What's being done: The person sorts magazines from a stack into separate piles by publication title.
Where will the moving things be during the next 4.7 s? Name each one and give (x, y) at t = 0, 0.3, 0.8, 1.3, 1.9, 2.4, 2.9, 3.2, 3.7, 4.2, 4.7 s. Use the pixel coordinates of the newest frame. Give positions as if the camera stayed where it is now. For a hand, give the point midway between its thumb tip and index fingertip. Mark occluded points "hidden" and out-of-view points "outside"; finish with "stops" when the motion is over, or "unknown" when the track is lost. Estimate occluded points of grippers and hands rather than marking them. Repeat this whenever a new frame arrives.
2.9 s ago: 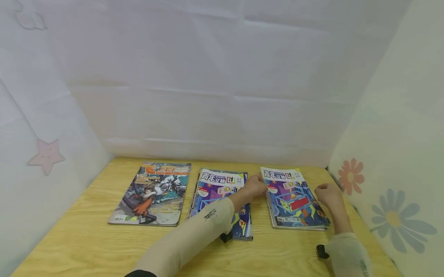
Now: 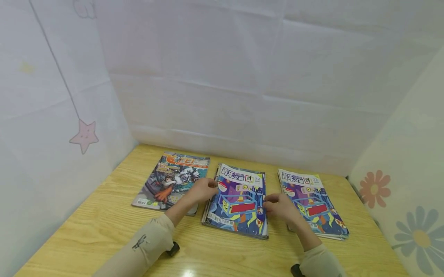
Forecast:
purple illustrated magazine: (239, 199) (239, 199) (240, 198) (241, 199) (243, 199) (261, 200) (286, 199) (303, 201) (312, 200) (309, 202) (308, 202)
left hand: (213, 186) (214, 184) (217, 184) (217, 185) (218, 184) (234, 184) (259, 186) (273, 189) (282, 192) (282, 193) (273, 187)
right hand: (259, 200) (261, 199) (260, 198) (260, 199) (262, 198) (278, 200) (305, 198) (317, 199) (325, 198) (328, 203) (331, 200)

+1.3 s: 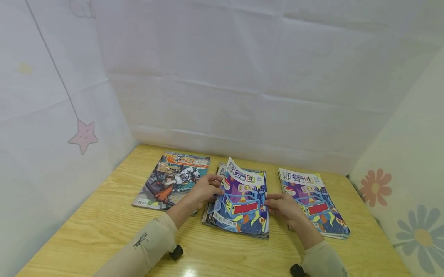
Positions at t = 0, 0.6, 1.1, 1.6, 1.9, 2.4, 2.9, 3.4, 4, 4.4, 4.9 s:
purple illustrated magazine: (242, 199) (244, 198) (262, 199) (287, 199) (303, 200) (313, 200) stops
left hand: (217, 185) (219, 183) (235, 184) (260, 186) (274, 189) (283, 191) (282, 193) (274, 186) (248, 192) (228, 191) (215, 188)
right hand: (261, 198) (263, 197) (279, 199) (306, 197) (318, 198) (326, 197) (329, 202) (332, 199) unknown

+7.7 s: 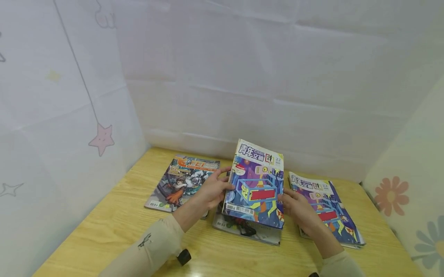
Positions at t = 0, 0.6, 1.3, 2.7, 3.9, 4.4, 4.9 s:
purple illustrated magazine: (257, 185) (274, 190) (306, 202) (323, 209) stops
left hand: (228, 177) (242, 180) (275, 194) (286, 196) (237, 192) (227, 188) (221, 187)
right hand: (276, 192) (294, 196) (327, 208) (347, 209) (284, 202) (276, 200) (275, 202)

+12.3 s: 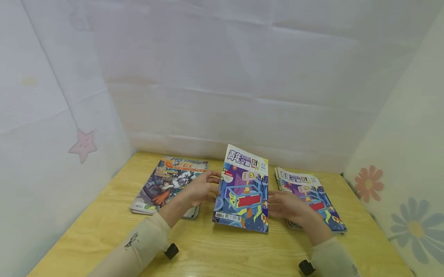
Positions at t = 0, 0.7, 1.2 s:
purple illustrated magazine: (243, 190) (277, 190) (300, 192)
left hand: (216, 184) (247, 187) (270, 188)
right hand: (263, 195) (298, 194) (318, 199)

